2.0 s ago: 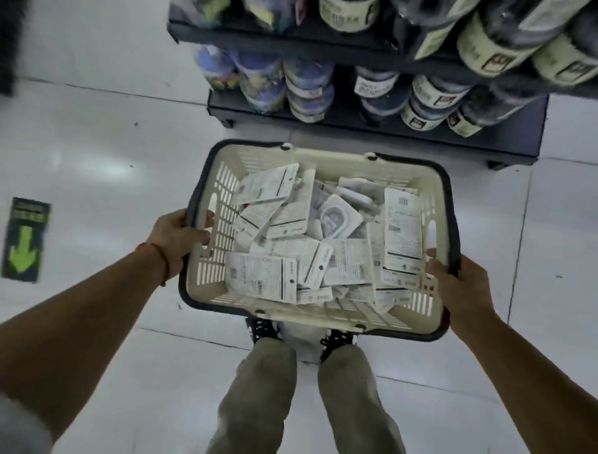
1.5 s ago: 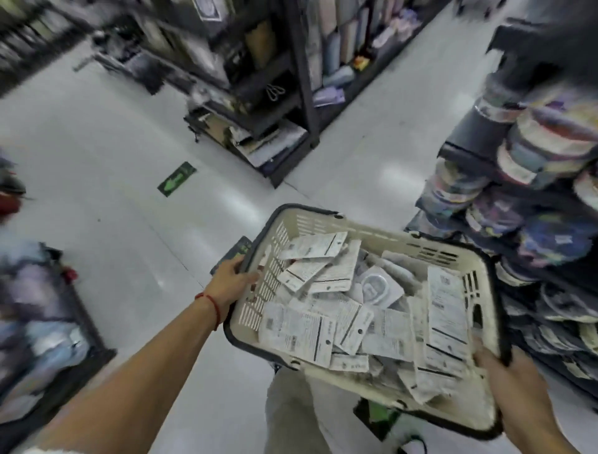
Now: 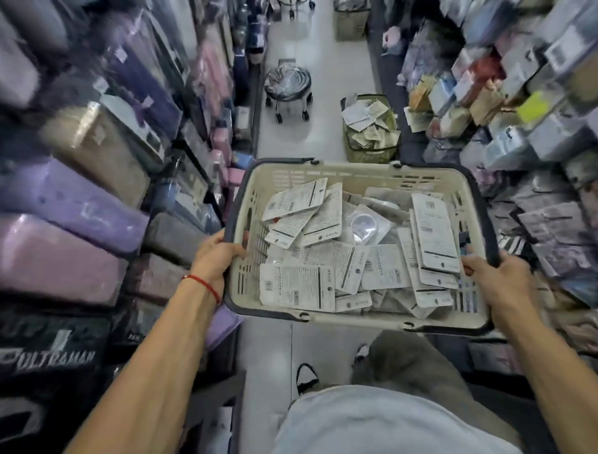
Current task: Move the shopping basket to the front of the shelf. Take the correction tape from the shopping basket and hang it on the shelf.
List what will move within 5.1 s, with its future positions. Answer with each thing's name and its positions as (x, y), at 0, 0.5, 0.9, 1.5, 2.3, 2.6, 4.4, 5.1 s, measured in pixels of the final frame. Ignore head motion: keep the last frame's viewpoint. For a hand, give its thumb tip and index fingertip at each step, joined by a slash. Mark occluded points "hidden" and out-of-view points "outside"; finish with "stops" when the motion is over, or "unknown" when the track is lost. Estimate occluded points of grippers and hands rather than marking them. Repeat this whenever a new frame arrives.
beige shopping basket: (360, 245) (341, 90) (323, 14) outside outside outside (352, 65) (349, 63)
left hand: (243, 259)/(251, 235) (258, 89)/(262, 81) (257, 21)/(263, 11) outside outside outside (345, 57)/(342, 56) (351, 56)/(360, 50)
right hand: (464, 256)/(466, 253) (410, 105)/(412, 105) (385, 24)/(387, 22) outside outside outside (354, 84)/(353, 95) (351, 83)/(362, 85)

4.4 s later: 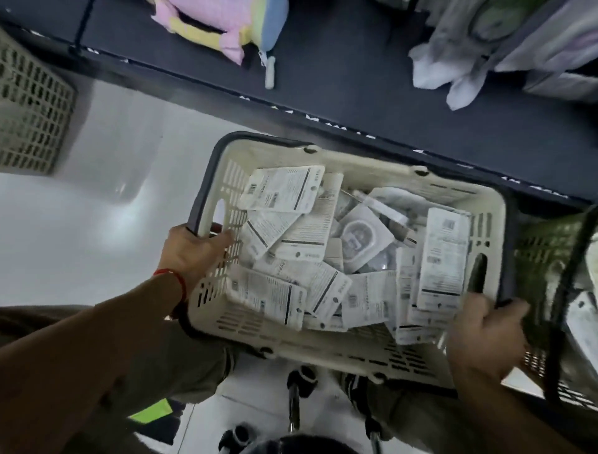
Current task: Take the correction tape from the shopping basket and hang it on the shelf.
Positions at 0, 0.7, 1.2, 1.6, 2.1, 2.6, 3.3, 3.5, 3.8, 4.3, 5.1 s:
beige shopping basket: (348, 262) (336, 275) stops
white correction tape pack: hidden hidden hidden hidden hidden hidden (390, 303) (443, 346) (500, 375) hidden hidden
white correction tape pack: hidden hidden hidden hidden (468, 330) (396, 404) (346, 302) (379, 303) (510, 371) hidden hidden
white correction tape pack: hidden hidden (439, 274) (364, 232) (354, 212) (379, 264) (320, 203) (360, 185) (397, 164) hidden hidden
left hand: (231, 234)/(221, 247) (310, 256)/(312, 208) (417, 285)/(460, 173) (361, 243)/(359, 207) (357, 228)/(354, 184) (388, 315)/(398, 263) (344, 248)/(334, 203) (356, 248)/(349, 180) (406, 257)/(428, 166) unknown
right hand: (498, 318)/(506, 324) (408, 287)/(444, 252) (452, 285)/(446, 265) (421, 274)/(434, 263) (477, 296)/(470, 270) (406, 262)/(435, 248) (425, 294)/(416, 276) (453, 309)/(452, 294) (511, 238)/outside unknown

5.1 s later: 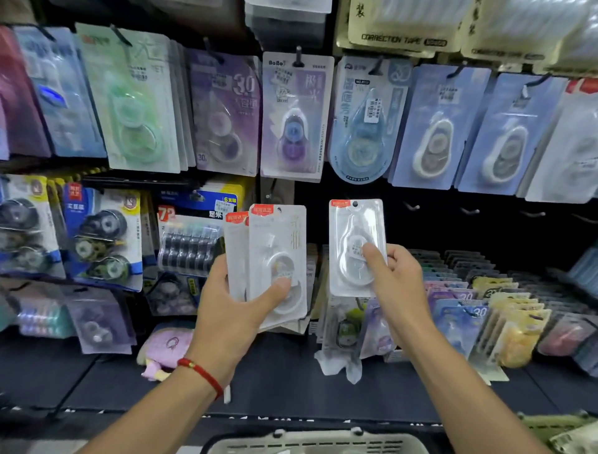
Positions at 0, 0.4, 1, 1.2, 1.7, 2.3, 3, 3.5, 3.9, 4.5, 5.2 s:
white correction tape pack: (357, 248) (343, 226) (343, 217) (343, 217) (343, 217) hidden hidden hidden hidden hidden hidden
white correction tape pack: (278, 262) (282, 267) (299, 276) (316, 278) (358, 246) (339, 221) (323, 209) (323, 209) (323, 209) hidden hidden
white correction tape pack: (239, 257) (242, 258) (268, 263) (271, 271) (277, 271) (285, 275) (304, 269) (353, 248) (347, 245) (331, 210) (331, 210)
white correction tape pack: hidden hidden (247, 266) (243, 266) (236, 260) (248, 265) (260, 256) (273, 269) (278, 267) (295, 266) (355, 248)
left hand: (288, 284)/(258, 252) (286, 287)/(269, 258) (308, 295)/(276, 255) (291, 289)/(274, 256) (287, 284)/(260, 255) (297, 293)/(270, 258) (304, 284)/(272, 251) (284, 294)/(273, 266) (281, 298)/(269, 272) (293, 296)/(287, 274) (330, 290)/(329, 260)
right hand: (367, 242)/(366, 255) (352, 228)/(355, 231) (299, 285)/(304, 272) (313, 278)/(321, 260) (357, 242)/(363, 231) (344, 232)/(352, 228) (314, 294)/(311, 279) (360, 259)/(359, 253) (362, 264)/(365, 254) (339, 255)/(334, 259) (368, 246)/(354, 243)

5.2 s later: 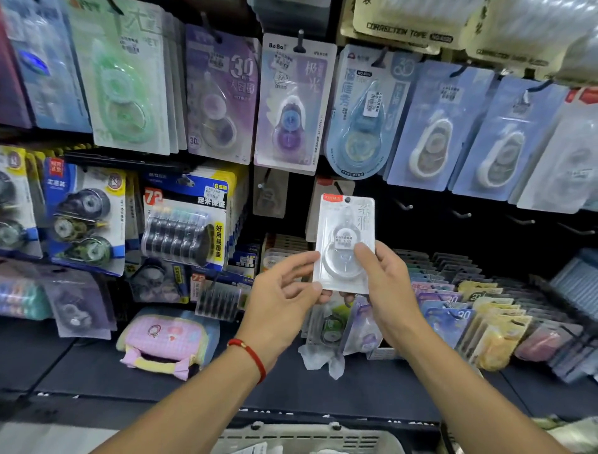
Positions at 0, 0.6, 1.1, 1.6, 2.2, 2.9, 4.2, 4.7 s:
white correction tape pack: (345, 243) (333, 215) (328, 201) stops
white correction tape pack: hidden hidden hidden outside outside (213, 448) hidden hidden
left hand: (317, 284)/(318, 254) (303, 295)/(305, 259) (242, 397)/(259, 390) outside outside outside/(209, 451) outside outside
right hand: (358, 243)/(345, 238) (340, 229)/(347, 220) (326, 324)/(319, 329) outside (287, 429)/(281, 427) (255, 435)/(255, 448) outside outside

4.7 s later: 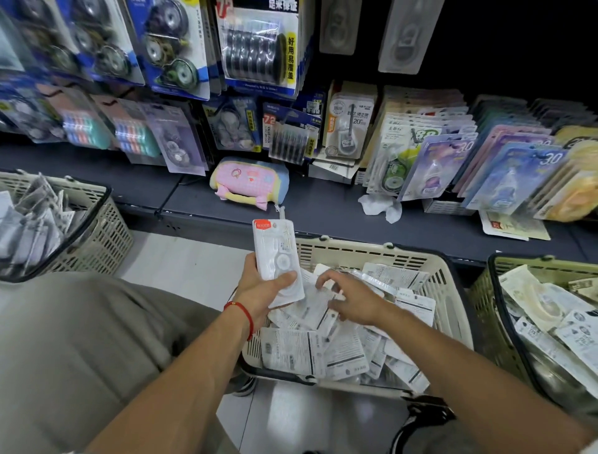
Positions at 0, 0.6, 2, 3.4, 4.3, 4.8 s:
white correction tape pack: (316, 304) (397, 248) (433, 44) outside outside hidden
white correction tape pack: (278, 262) (338, 219) (342, 48) (376, 74) (432, 40) (414, 24)
white correction tape pack: hidden hidden outside (340, 4) (349, 18) (340, 17)
left hand: (297, 275)/(275, 254) (345, 241)/(328, 211) (356, 76)/(329, 55) (352, 68)/(344, 69) (342, 76)/(334, 70) (336, 76)/(329, 71)
right hand: (333, 303)/(322, 290) (397, 205)/(404, 221) (440, 61)/(444, 59) (384, 94)/(390, 91) (445, 36)/(448, 43) (413, 49)/(424, 46)

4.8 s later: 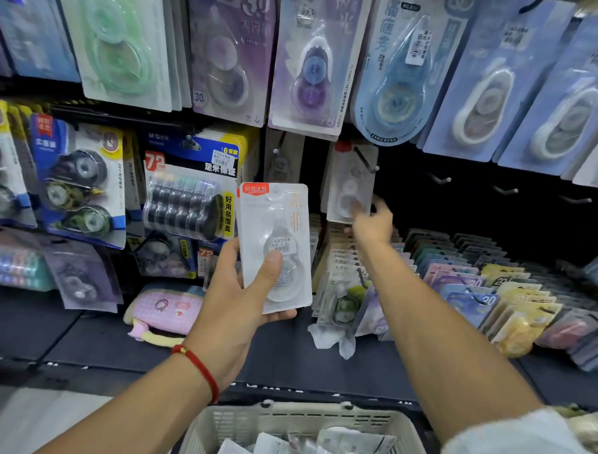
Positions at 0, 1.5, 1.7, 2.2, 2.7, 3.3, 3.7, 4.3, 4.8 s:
white correction tape pack: (351, 183) (336, 166) (336, 166) (336, 166) hidden hidden hidden hidden hidden
white correction tape pack: (276, 245) (376, 218) (368, 219) (356, 199) (362, 167) (362, 167) hidden hidden hidden
white correction tape pack: hidden (288, 246) (284, 243) (281, 242) (313, 247) (377, 220) (355, 195) stops
left hand: (276, 256)/(269, 239) (287, 268)/(280, 241) (282, 266)/(277, 240) (281, 264)/(276, 243) (309, 269)/(304, 252) (349, 264)/(344, 230) (306, 279)/(316, 264) (276, 447)/(288, 433) outside
right hand: (352, 200)/(361, 196) (385, 227)/(386, 219) (381, 230)/(383, 226) (365, 215)/(367, 213) (346, 237)/(319, 251) (387, 221)/(376, 229) (362, 216)/(362, 215) (353, 417)/(353, 411) (342, 451)/(340, 433)

